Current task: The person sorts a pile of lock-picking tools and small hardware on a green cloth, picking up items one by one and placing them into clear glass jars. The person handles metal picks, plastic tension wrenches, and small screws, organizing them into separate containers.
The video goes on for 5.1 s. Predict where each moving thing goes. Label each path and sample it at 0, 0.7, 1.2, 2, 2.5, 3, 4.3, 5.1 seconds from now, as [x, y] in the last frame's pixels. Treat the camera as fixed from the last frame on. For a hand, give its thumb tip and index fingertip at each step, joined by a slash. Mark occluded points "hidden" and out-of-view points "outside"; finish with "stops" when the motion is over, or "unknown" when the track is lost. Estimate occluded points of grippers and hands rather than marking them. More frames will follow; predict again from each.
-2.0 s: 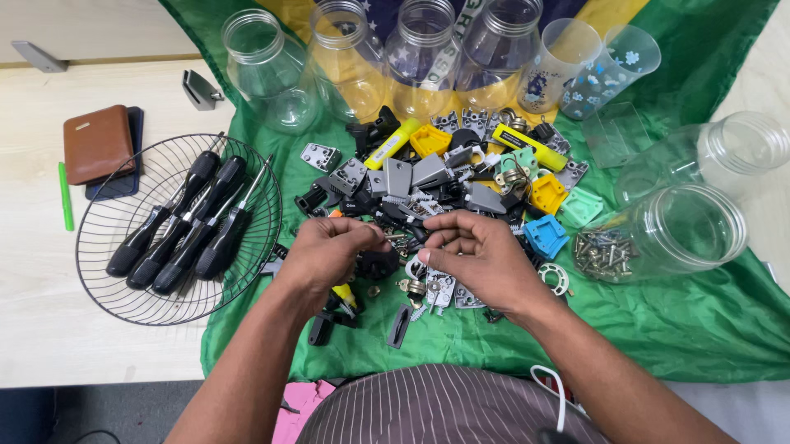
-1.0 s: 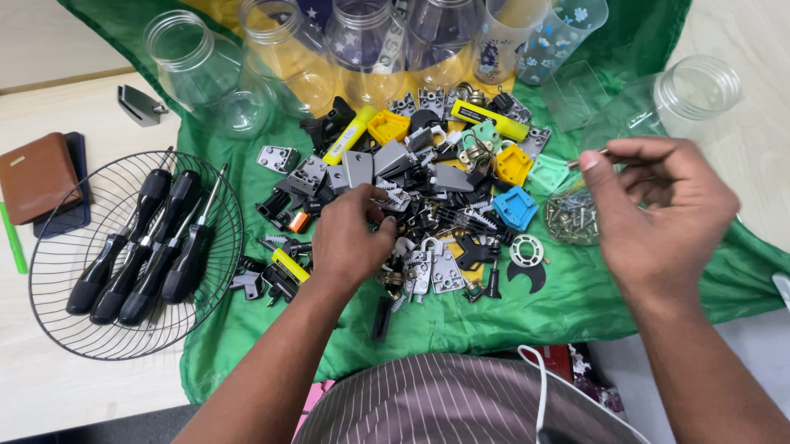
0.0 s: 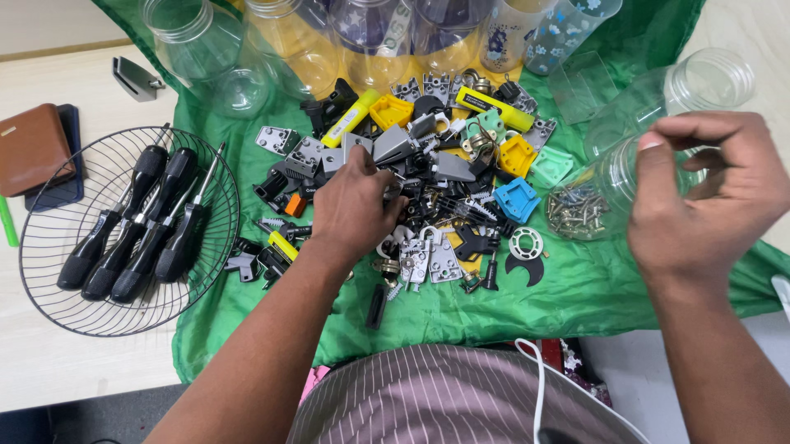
left hand: [402, 204]/[391, 187] [316, 189]/[314, 165] [336, 261]/[322, 227] [270, 241]/[276, 217] [360, 296]/[352, 271] [357, 283]/[359, 268] [352, 237]/[340, 226] [429, 209]/[433, 200]
right hand: [653, 144]/[663, 144] [545, 177]/[552, 165] [498, 186]/[500, 164] [483, 202]/[482, 184] [434, 259]/[428, 237] [437, 251]/[430, 238] [439, 240]/[436, 224] [448, 227]/[444, 211]

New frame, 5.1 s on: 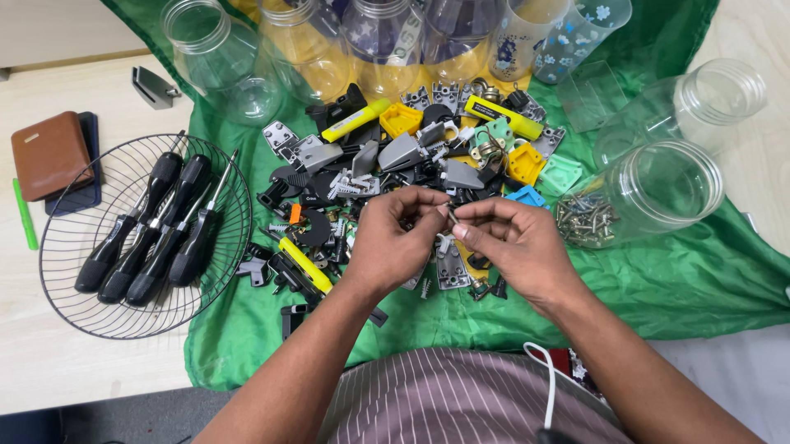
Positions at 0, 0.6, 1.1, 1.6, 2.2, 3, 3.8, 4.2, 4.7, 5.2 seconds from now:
small metal screw: [451, 217] [529, 200] hidden hidden hidden hidden hidden hidden hidden hidden
small metal screw: hidden hidden hidden hidden hidden [455, 229] [662, 179] hidden hidden hidden
grey wedge-shaped cover: [400, 153] [400, 153] hidden hidden hidden hidden hidden [443, 153] [405, 126] [405, 126]
left hand: [442, 212]/[446, 204] [458, 204]/[454, 192] [397, 188]/[398, 173] [419, 152]/[411, 146] [413, 154]/[403, 163] [440, 229]/[449, 238] [458, 197]/[468, 172] [455, 165]/[438, 153] [408, 164]/[398, 142] [435, 243]/[430, 205]
right hand: [461, 231]/[456, 214] [532, 205]/[535, 191] [686, 167]/[715, 155] [647, 173]/[649, 173] [590, 201]/[584, 198] [451, 243]/[450, 230] [652, 185]/[668, 170] [672, 175]/[695, 165] [545, 225]/[547, 206] [484, 249]/[485, 201]

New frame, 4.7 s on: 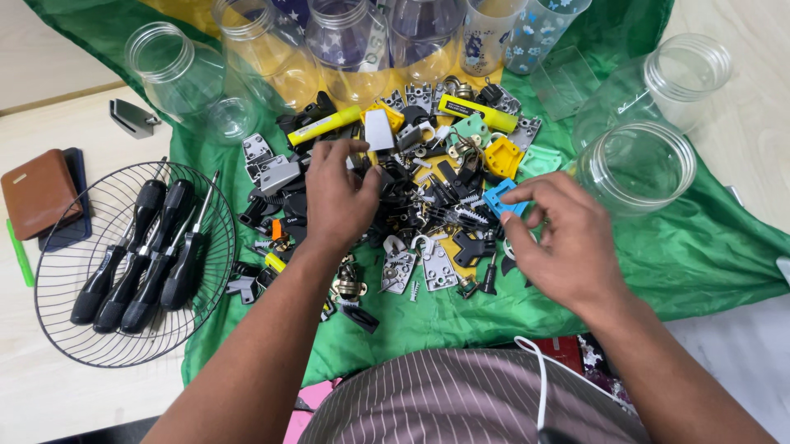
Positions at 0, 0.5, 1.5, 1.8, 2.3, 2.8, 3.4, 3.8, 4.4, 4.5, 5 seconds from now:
small metal screw: hidden hidden hidden hidden hidden [409, 212] [439, 229] [557, 165] hidden hidden hidden
left hand: [374, 171]/[363, 150] [409, 247]/[401, 209] [365, 257]/[356, 227] [408, 192]/[402, 187] [422, 181]/[427, 178] [407, 196]/[409, 204] [416, 219]/[423, 231] [404, 202]/[401, 188] [399, 177]/[382, 158] [399, 170]/[385, 154] [397, 166]/[385, 154]
right hand: [511, 220]/[511, 200] [460, 247]/[457, 199] [438, 237]/[436, 209] [462, 228]/[456, 210] [492, 227]/[488, 211] [464, 228]/[464, 211] [438, 238]/[439, 224] [555, 174]/[561, 157] [648, 153]/[666, 146] [639, 159]/[658, 153] [595, 167]/[608, 157]

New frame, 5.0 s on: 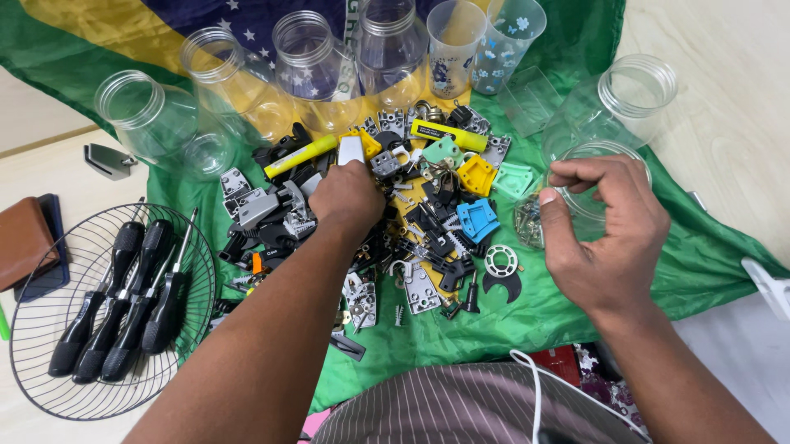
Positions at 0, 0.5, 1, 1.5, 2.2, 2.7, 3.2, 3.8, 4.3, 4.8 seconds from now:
small metal screw: hidden hidden [369, 240] [398, 248] [560, 164] hidden hidden hidden hidden hidden
left hand: [369, 191]/[357, 180] [377, 203]/[360, 204] [365, 249]/[363, 240] [384, 270]/[391, 260] [302, 278]/[301, 272] [283, 289]/[282, 275] [274, 284]/[267, 279] [296, 296]/[290, 291] [354, 291]/[349, 279] [380, 261]/[371, 266]
right hand: [550, 187]/[559, 177] [525, 203]/[532, 189] [414, 263]/[413, 238] [411, 260]/[410, 244] [556, 171]/[575, 154] [491, 190]/[495, 187] [409, 279]/[401, 266] [413, 289]/[402, 267] [412, 280]/[403, 265] [446, 273]/[442, 266]

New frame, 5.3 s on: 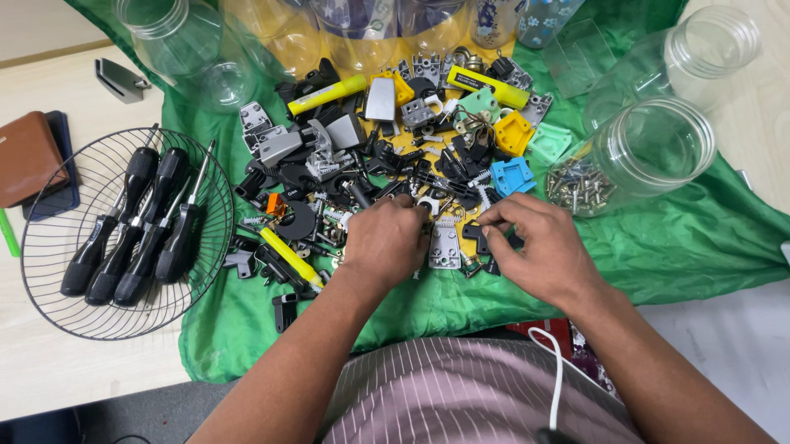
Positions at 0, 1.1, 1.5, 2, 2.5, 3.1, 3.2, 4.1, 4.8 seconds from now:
small metal screw: hidden [446, 231] [485, 204] [656, 147] hidden hidden hidden hidden hidden
blue plastic bracket: [512, 176] [512, 176] [512, 176] [512, 176] [512, 176] [512, 176] [512, 176] [512, 176] [484, 188]
left hand: [421, 239]/[418, 226] [441, 234]/[437, 242] [448, 220]/[452, 218] [468, 233]/[464, 211] [490, 240]/[479, 199] [506, 276]/[484, 253] [502, 274]/[486, 252] [402, 275]/[388, 267] [386, 261]/[378, 261]
right hand: [488, 232]/[485, 222] [456, 244]/[451, 227] [493, 217]/[494, 199] [673, 150]/[683, 143] [642, 167]/[638, 166] [631, 167]/[623, 166] [633, 168]/[621, 166] [638, 163]/[633, 157] [467, 233]/[476, 187]

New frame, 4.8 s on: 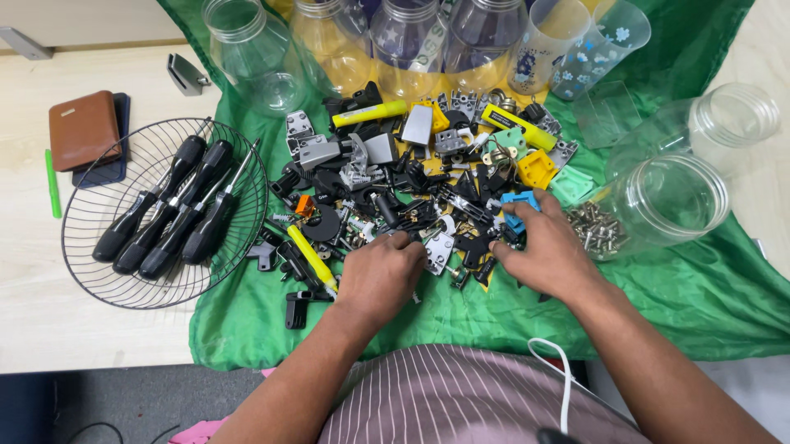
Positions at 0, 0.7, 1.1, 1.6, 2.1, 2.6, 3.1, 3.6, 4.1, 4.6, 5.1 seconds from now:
blue plastic bracket: [518, 208] [514, 221] [511, 229] stops
mint green plastic bracket: [505, 144] [505, 144] [499, 152] [507, 194] [496, 160] stops
left hand: [421, 262]/[413, 261] [424, 262]/[420, 259] [424, 261]/[419, 259] [423, 261]/[418, 256] [441, 262]/[436, 260] [339, 252]/[324, 243] [379, 270]/[368, 237] [402, 292]/[385, 250] [322, 277]/[310, 267] [302, 278]/[297, 263] [309, 265]/[304, 257]
right hand: [498, 248]/[511, 207] [460, 234]/[460, 199] [501, 178]/[504, 128] [505, 226]/[515, 205] [489, 218]/[491, 178] [407, 270]/[390, 246] [421, 265]/[408, 219] [421, 260]/[406, 223] [419, 262]/[407, 225] [421, 256]/[411, 222] [443, 237]/[439, 209]

